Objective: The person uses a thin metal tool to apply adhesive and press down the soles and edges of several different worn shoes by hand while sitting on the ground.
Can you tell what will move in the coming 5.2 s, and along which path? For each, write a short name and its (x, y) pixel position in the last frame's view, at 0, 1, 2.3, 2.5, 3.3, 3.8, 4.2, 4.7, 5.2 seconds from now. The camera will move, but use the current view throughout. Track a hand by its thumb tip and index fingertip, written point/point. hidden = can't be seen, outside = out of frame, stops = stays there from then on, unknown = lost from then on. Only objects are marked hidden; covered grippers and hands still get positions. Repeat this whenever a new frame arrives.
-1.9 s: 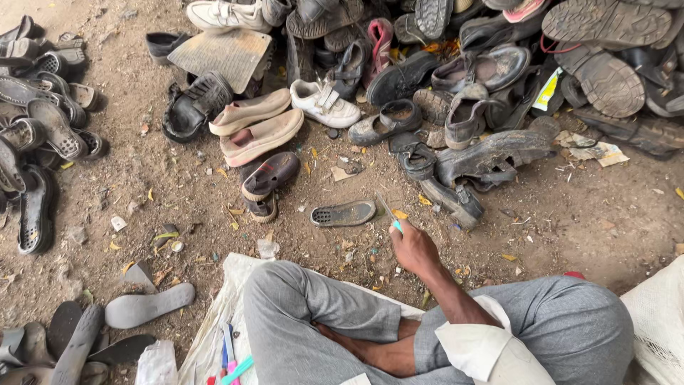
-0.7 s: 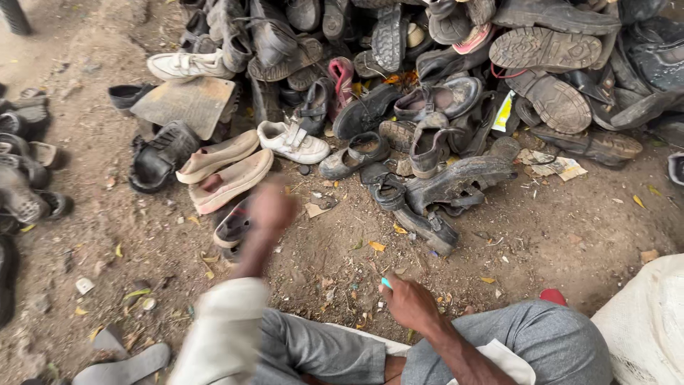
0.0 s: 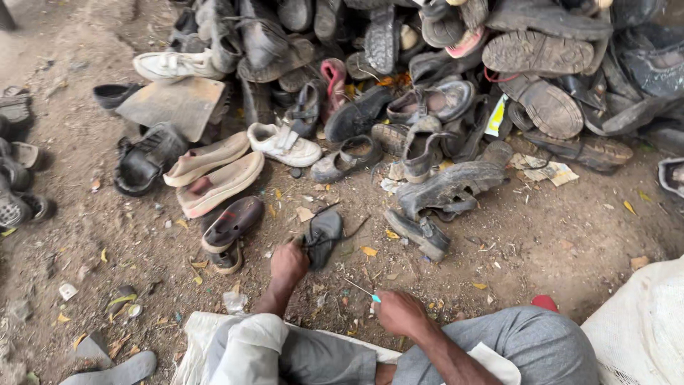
knife with teal handle: (368, 293) (357, 275) (337, 269) (345, 284) (335, 273) (345, 281) (355, 283) (348, 279) (349, 271)
small black lace-up shoe: (321, 238) (330, 241) (333, 243) (332, 245) (337, 245) (330, 245) (334, 243) (339, 239) (337, 236)
left hand: (300, 250)/(303, 241) (327, 269)/(318, 264) (323, 269)/(319, 270) (325, 269)/(323, 266) (326, 264)/(321, 263) (324, 261)/(316, 255) (338, 271)/(332, 271) (343, 268)/(335, 271) (340, 265)/(331, 264)
right hand: (380, 302)/(383, 305) (360, 285)/(368, 284) (346, 283)/(352, 286) (353, 297)/(358, 296) (338, 282)/(346, 286) (348, 294)/(355, 299) (356, 289)/(364, 299) (348, 287)/(351, 305) (348, 278)/(355, 295)

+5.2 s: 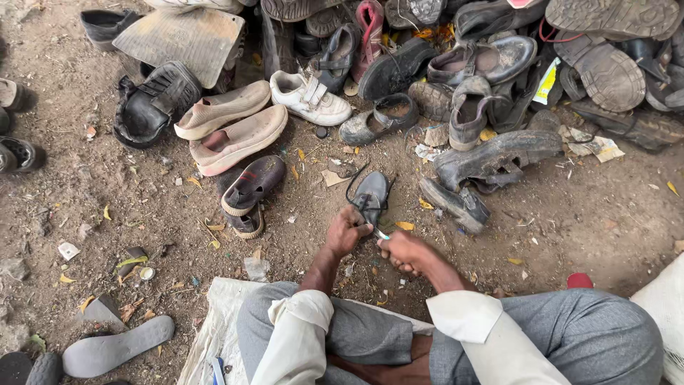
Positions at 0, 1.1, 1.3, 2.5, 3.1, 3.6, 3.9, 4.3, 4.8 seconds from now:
knife with teal handle: (382, 235) (375, 258) (373, 264) (384, 260) (384, 250) (378, 262) (378, 251) (390, 248) (396, 245)
small black lace-up shoe: (370, 199) (371, 200) (373, 205) (370, 194) (372, 195) (369, 195) (367, 197) (368, 208) (360, 210)
left hand: (370, 228)/(361, 227) (380, 222)/(372, 222) (380, 230)/(368, 228) (390, 232)/(388, 214) (394, 229)/(396, 222) (396, 220)/(394, 214) (392, 217)/(394, 214) (374, 243)/(385, 219) (389, 235)/(386, 215)
right hand: (381, 242)/(388, 258) (371, 269)/(371, 284) (369, 273)/(370, 290) (379, 266)/(377, 276) (376, 252)/(374, 265) (369, 255)/(370, 265) (371, 254)/(371, 262) (386, 255)/(388, 266) (392, 252)/(401, 262)

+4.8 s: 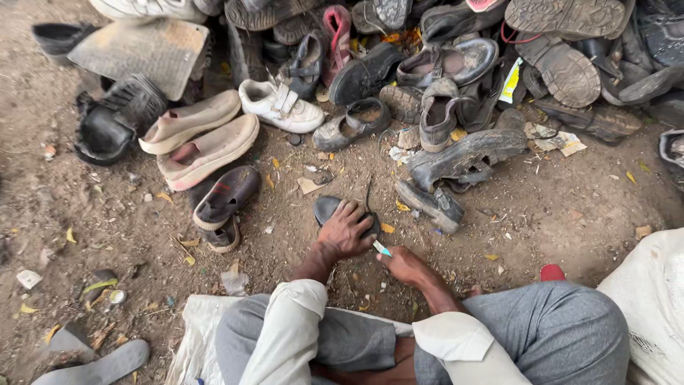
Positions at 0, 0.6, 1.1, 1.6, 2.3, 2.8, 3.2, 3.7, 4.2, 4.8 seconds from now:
knife with teal handle: (382, 248) (378, 253) (386, 262) (386, 240) (373, 229) (372, 234) (369, 238) (367, 253) (366, 258) (359, 264)
small black lace-up shoe: (344, 215) (346, 215) (347, 220) (344, 234) (342, 228) (337, 227) (336, 225) (335, 226) (337, 223) (340, 224)
left hand: (374, 238)/(370, 219) (376, 231)/(373, 218) (376, 228)/(374, 218) (370, 215)/(358, 213) (362, 213)/(356, 220) (356, 207)/(351, 218) (353, 205)/(347, 216) (345, 200)/(341, 212) (349, 201)/(346, 207) (347, 199)/(339, 205)
right hand: (378, 255)/(388, 264) (375, 261)/(377, 275) (386, 270)/(386, 288) (385, 247)/(388, 259) (374, 237)/(375, 251) (374, 247)/(373, 256) (367, 248)/(366, 255) (361, 261)/(357, 266) (364, 267)/(360, 274) (357, 272)/(360, 285)

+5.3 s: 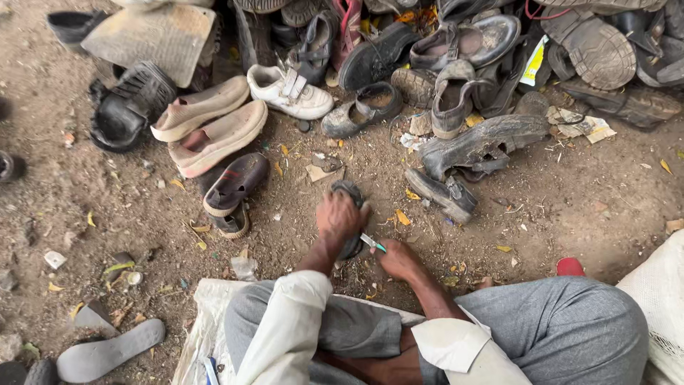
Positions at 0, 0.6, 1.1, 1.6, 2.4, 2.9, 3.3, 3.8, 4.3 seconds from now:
knife with teal handle: (374, 243) (372, 260) (368, 273) (367, 282) (381, 246) (380, 263) (373, 270) (379, 237) (375, 242)
small black lace-up shoe: (346, 217) (351, 214) (351, 213) (355, 216) (338, 228) (340, 226) (341, 222) (338, 230) (337, 227)
left hand: (369, 204)/(341, 196) (370, 199)/(342, 182) (369, 198)/(341, 186) (369, 194)/(342, 190) (365, 235)/(367, 212) (367, 223)/(361, 210) (366, 214)/(358, 200) (364, 211)/(343, 205) (373, 217)/(354, 201)
right hand: (373, 249)/(382, 255) (371, 266)/(374, 278) (366, 281)/(369, 293) (355, 286)/(351, 282) (377, 251)/(385, 253) (379, 268)/(383, 278) (369, 277)/(379, 267) (381, 247)/(387, 258) (375, 251)/(383, 257)

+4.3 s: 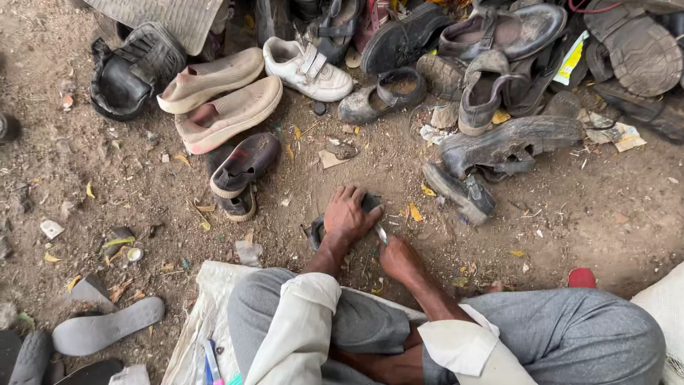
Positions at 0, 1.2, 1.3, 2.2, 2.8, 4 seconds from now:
knife with teal handle: (382, 235) (355, 257) (354, 266) (367, 252) (381, 237) (341, 245)
small black lace-up shoe: (344, 218) (344, 214) (343, 219) (342, 211) (332, 192) (303, 191)
left hand: (382, 210)/(364, 193) (372, 195)/(358, 190) (372, 190)/(357, 184) (366, 202)/(332, 171) (334, 199)/(326, 168) (313, 192)/(307, 196)
right hand: (381, 245)/(388, 251) (348, 263)/(350, 277) (353, 272)/(352, 278) (363, 264)/(372, 275) (376, 251)/(382, 260) (349, 255)/(346, 253)

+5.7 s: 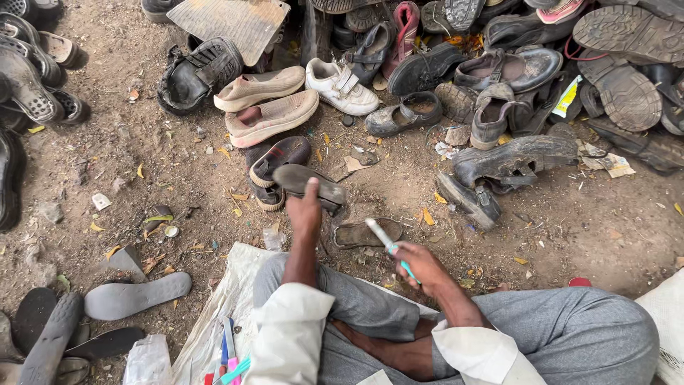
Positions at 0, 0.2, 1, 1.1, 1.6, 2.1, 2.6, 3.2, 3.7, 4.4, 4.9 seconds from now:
knife with teal handle: (389, 245) (407, 229) (491, 223) (499, 225) (442, 218) (425, 231) (447, 212) (435, 226) (405, 222) (399, 222) (394, 224)
small black lace-up shoe: (310, 186) (215, 208) hidden hidden hidden hidden hidden hidden hidden hidden hidden
small brown shoe sole: (369, 232) (369, 232) (389, 237) (397, 234) hidden hidden hidden hidden hidden hidden hidden
dusty black strap shoe: (403, 114) (403, 114) (403, 114) (403, 114) (403, 114) (413, 106) (391, 188) (386, 200) stops
left hand: (310, 181)/(310, 184) (250, 224)/(253, 215) (366, 236)/(364, 226) (368, 235)/(366, 225) (166, 102)/(167, 94) (406, 120)/(402, 117) (416, 214)/(410, 203) (384, 219)/(379, 204) (392, 215)/(382, 211) (384, 213)/(382, 215) (390, 221)/(382, 216)
right hand: (394, 252)/(386, 251) (408, 244)/(406, 238) (489, 242)/(487, 233) (492, 240)/(493, 234) (443, 233)/(443, 227) (431, 243)/(430, 238) (444, 224)/(449, 219) (436, 240)/(439, 234) (414, 235)/(415, 228) (412, 237)/(412, 241) (397, 227)/(396, 224)

